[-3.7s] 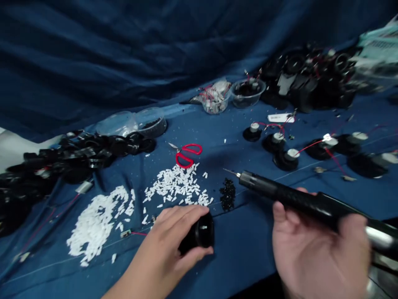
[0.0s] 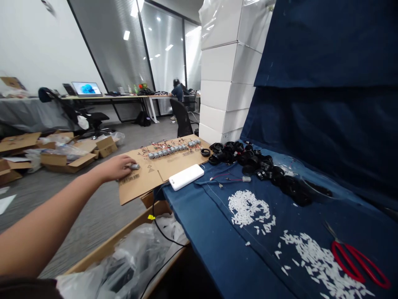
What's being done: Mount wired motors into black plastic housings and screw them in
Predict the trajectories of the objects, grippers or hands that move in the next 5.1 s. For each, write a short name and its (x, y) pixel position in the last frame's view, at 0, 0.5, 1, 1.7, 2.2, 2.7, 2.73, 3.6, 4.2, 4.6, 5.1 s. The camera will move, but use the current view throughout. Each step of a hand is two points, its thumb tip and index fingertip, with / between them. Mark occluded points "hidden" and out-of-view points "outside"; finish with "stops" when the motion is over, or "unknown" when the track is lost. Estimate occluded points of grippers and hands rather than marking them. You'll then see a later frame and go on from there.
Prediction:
small grey wired motor: (134, 166) hidden hidden (340, 270) (344, 280) (363, 292) (359, 295) outside outside outside outside

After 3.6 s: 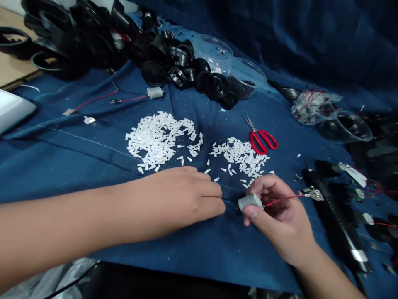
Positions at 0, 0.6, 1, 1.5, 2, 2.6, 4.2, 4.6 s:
small grey wired motor: (250, 203) (239, 216) (229, 219) (227, 225) (230, 226) hidden hidden (221, 221)
left hand: (205, 209)/(218, 213) (217, 217)/(218, 220) (215, 217)/(215, 215) (215, 219)/(213, 221) (207, 222)/(210, 225) (228, 249)/(212, 253) unknown
right hand: (243, 207)/(252, 198) (232, 229)/(243, 211) (223, 231)/(234, 217) (214, 238)/(220, 223) (212, 228)/(226, 227) (227, 247)/(231, 235) unknown

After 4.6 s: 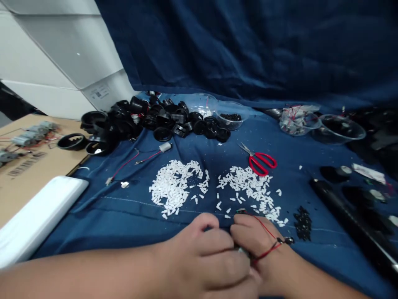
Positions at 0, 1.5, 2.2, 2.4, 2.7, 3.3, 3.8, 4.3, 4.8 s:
small grey wired motor: (243, 253) hidden (253, 238) (247, 238) (243, 229) (272, 205) (266, 192) (223, 209) (216, 212)
round black plastic housing: hidden hidden hidden hidden hidden hidden hidden (194, 193) (199, 214)
right hand: (235, 253)/(243, 254) (234, 255)/(242, 260) (252, 219)/(260, 244) (247, 216)/(250, 236) (244, 222)/(244, 233) (261, 202)/(257, 199) (268, 189)/(263, 186) (219, 222)/(223, 201) (218, 225)/(217, 206)

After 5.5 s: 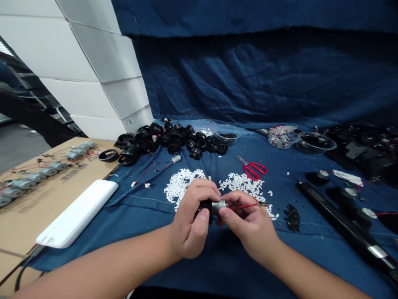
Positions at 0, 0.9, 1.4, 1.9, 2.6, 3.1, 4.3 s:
black electric screwdriver: (343, 223) (343, 223) (343, 223) (343, 223) (343, 223) (343, 223) outside
round black plastic housing: (204, 209) (184, 220) (206, 220) (207, 226) (222, 197) (281, 228) (315, 246)
small white plastic shaft tip: hidden (215, 210) (221, 217) (221, 226) (215, 198) hidden (314, 245)
left hand: (207, 211)/(220, 203) (235, 230)/(213, 197) (249, 248)/(229, 206) (246, 253)/(236, 215) (230, 206)/(224, 178) (251, 224)/(270, 215) outside
right hand: (218, 209)/(217, 205) (227, 214)/(229, 217) (221, 216)/(218, 221) unknown

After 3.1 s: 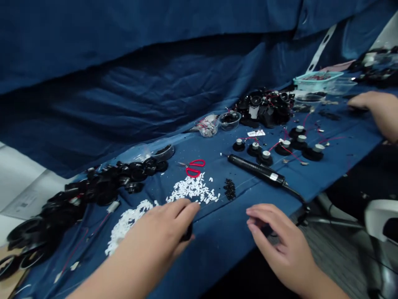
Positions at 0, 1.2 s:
black electric screwdriver: (256, 169) (294, 187)
round black plastic housing: (187, 231) (224, 220)
left hand: (188, 233)/(199, 214) (276, 191)/(282, 177)
right hand: (254, 228)/(248, 216) (298, 179)/(296, 174)

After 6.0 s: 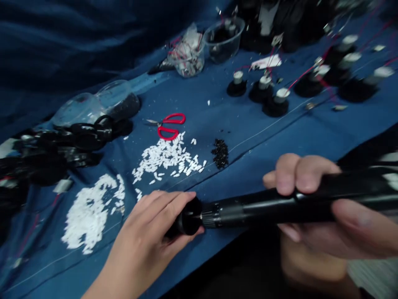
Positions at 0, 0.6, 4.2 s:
black electric screwdriver: (302, 203) (338, 155) (283, 193)
round black plastic housing: (188, 217) (185, 204) (190, 198)
small white plastic shaft tip: (190, 213) (187, 201) (192, 196)
left hand: (198, 225)/(197, 197) (195, 212)/(189, 183) (197, 213)/(192, 184)
right hand: (357, 208)/(309, 189) (373, 156)/(361, 139) (349, 201)/(311, 177)

